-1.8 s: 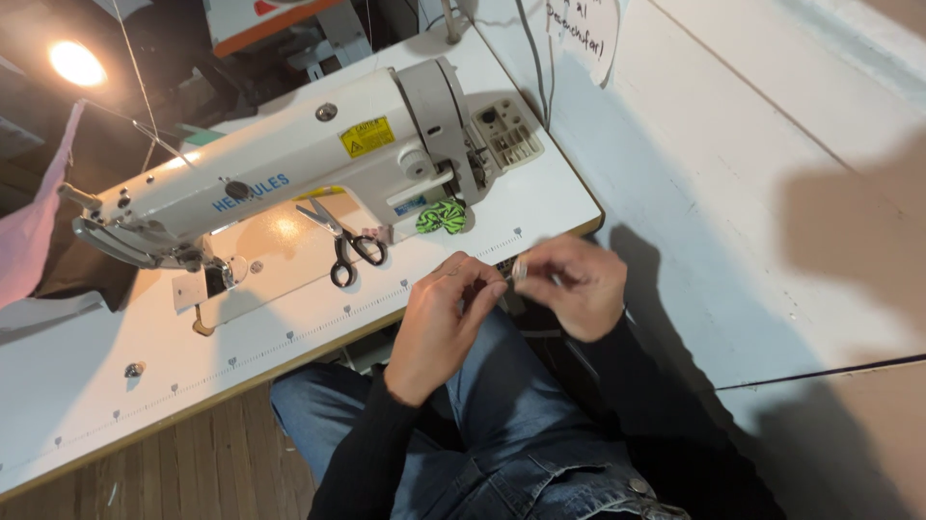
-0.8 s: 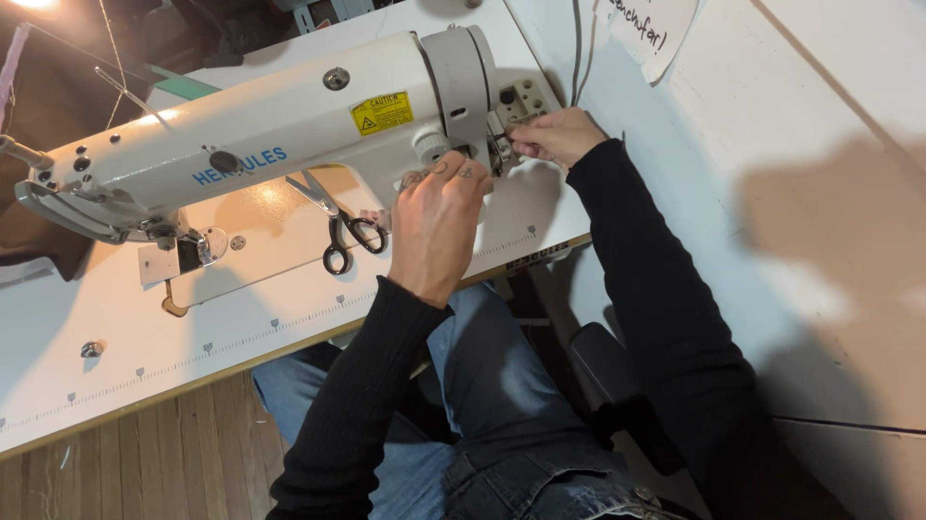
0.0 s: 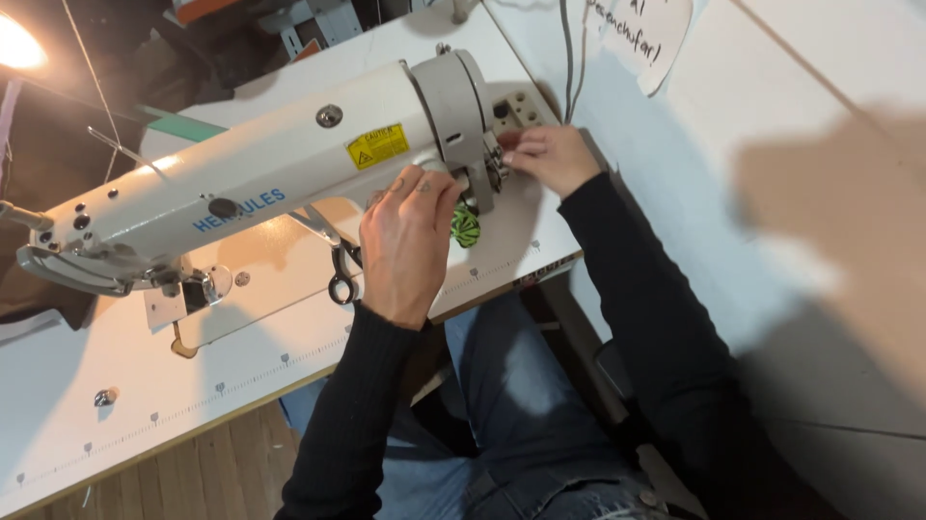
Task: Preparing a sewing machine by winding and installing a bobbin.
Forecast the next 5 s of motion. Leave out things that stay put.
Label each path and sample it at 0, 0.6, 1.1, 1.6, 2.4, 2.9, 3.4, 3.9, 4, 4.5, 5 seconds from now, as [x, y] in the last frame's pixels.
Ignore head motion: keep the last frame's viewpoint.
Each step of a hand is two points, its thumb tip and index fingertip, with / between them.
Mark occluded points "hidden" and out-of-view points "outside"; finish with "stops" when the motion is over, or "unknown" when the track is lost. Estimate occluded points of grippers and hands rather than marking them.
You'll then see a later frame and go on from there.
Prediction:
white winding thread: hidden hidden hidden hidden hidden hidden [402, 183] [378, 113] [373, 95] [363, 135] [379, 74]
left hand: [455, 190]/[446, 191] [451, 195]/[445, 194] [456, 228]/[448, 229] [444, 241]/[434, 242] [442, 244]/[428, 244] [447, 293]/[442, 289] [459, 297]/[454, 288] [405, 215]/[408, 216] [406, 220]/[406, 222] [384, 235]/[390, 229] [399, 199]/[400, 197]
right hand: [508, 156]/[506, 146] [514, 182]/[518, 172] [503, 176]/[515, 175] [518, 199]/[528, 204] [530, 195]/[532, 200] [512, 210]/[500, 219] [540, 212]/[527, 223] [553, 181]/[545, 190] [554, 181]/[546, 189] [551, 215]/[545, 222] [552, 207]/[544, 215]

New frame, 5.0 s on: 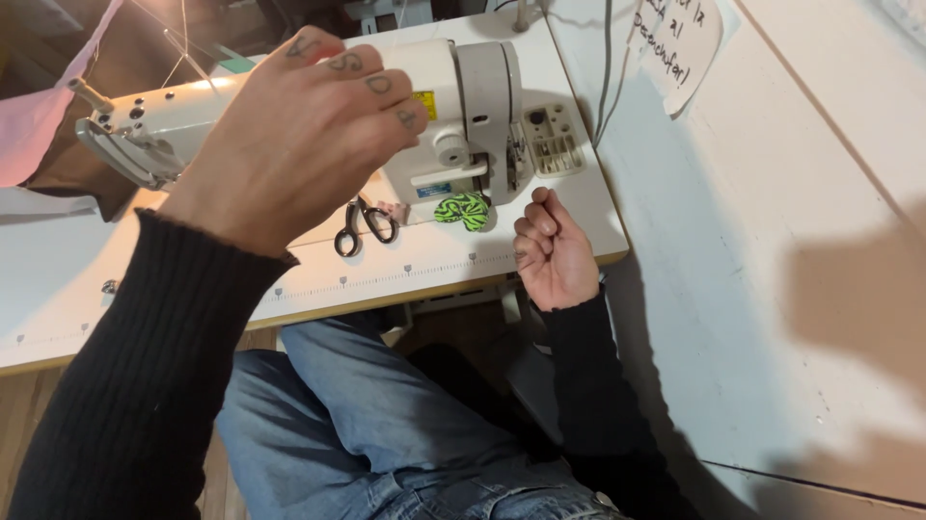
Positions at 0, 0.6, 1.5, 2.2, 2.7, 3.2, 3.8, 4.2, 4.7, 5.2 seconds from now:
left hand: [389, 124]/[392, 126] [398, 120]/[401, 121] [395, 115]/[396, 123] [383, 74]/[358, 107] unknown
right hand: [553, 194]/[543, 199] [554, 194]/[545, 198] [554, 191]/[545, 191] [559, 191]/[568, 202] [558, 191]/[559, 188] [565, 189]/[575, 200] [596, 201]/[600, 210] [611, 221]/[623, 225] [635, 210]/[636, 215] [632, 205]/[631, 205]

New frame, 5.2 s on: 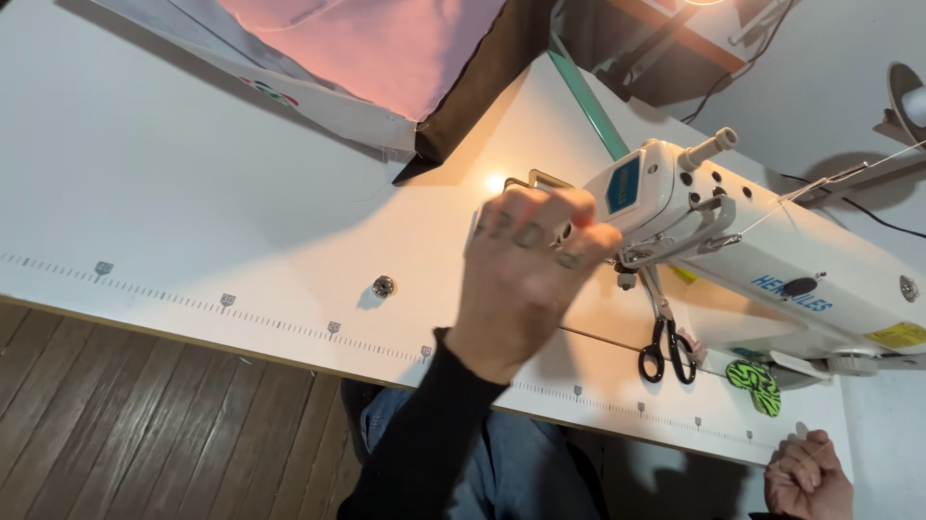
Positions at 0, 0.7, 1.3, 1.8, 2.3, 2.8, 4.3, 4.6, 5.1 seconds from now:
left hand: [595, 242]/[603, 228] [606, 241]/[598, 231] [610, 237]/[602, 247] [880, 494]/[892, 487] outside outside outside outside outside
right hand: [822, 441]/[825, 442] [832, 436]/[831, 438] [820, 434]/[823, 437] [824, 432]/[822, 424] [884, 407]/[877, 408] [831, 411]/[835, 416] [806, 389]/[817, 389] [806, 381]/[796, 358] [853, 418]/[829, 402]

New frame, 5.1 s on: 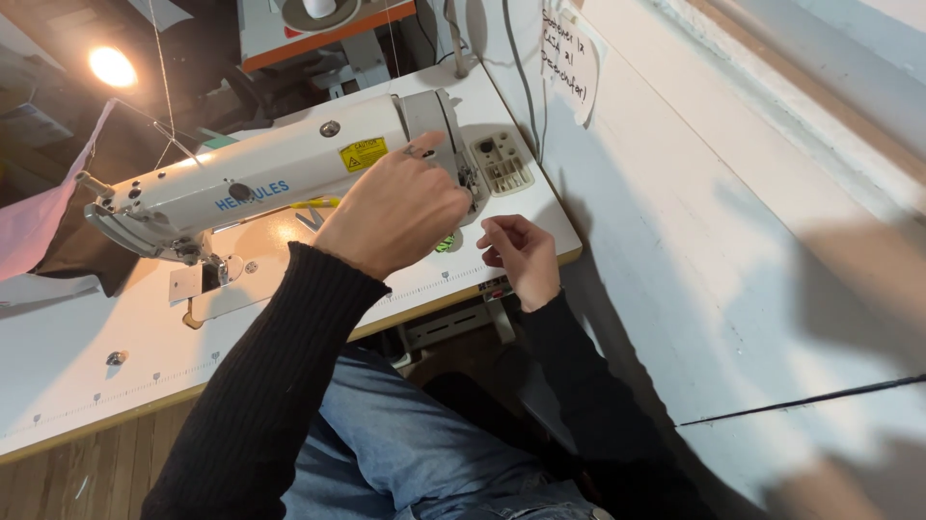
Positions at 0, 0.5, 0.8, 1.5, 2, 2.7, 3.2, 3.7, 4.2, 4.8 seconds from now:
left hand: [437, 197]/[419, 227] [436, 184]/[415, 220] [435, 182]/[414, 218] [456, 156]/[435, 191] [472, 151]/[441, 171] [442, 104]/[440, 120] [440, 106]/[440, 118] [446, 109]/[442, 120] [453, 109]/[442, 127] [458, 108]/[447, 126]
right hand: [490, 225]/[483, 225] [502, 225]/[495, 227] [498, 235]/[501, 233] [492, 237]/[494, 234] [478, 198]/[488, 168] [531, 138]/[479, 183] [530, 139]/[476, 185] [531, 139]/[477, 189] [537, 138]/[478, 190] [539, 140]/[477, 190]

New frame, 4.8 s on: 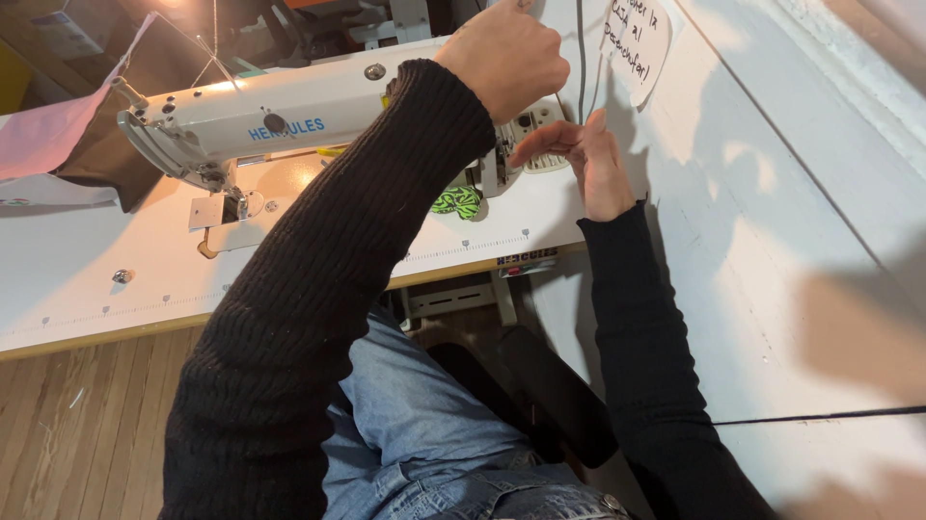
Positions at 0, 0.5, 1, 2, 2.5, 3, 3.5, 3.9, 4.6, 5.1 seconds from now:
left hand: [521, 71]/[506, 88] [519, 70]/[504, 89] [517, 71]/[505, 83] [513, 72]/[505, 80] [510, 71]/[503, 80] [519, 78]/[509, 87] [518, 73]/[507, 84] [514, 73]/[505, 89] [502, 65]/[491, 81] [512, 70]/[501, 81]
right hand: [609, 113]/[527, 160] [615, 114]/[530, 160] [633, 109]/[548, 157] [638, 110]/[549, 163] [634, 111]/[544, 166] [634, 116]/[545, 171] [630, 120]/[544, 176] [619, 148]/[541, 199] [613, 190]/[540, 227] [610, 192]/[537, 220]

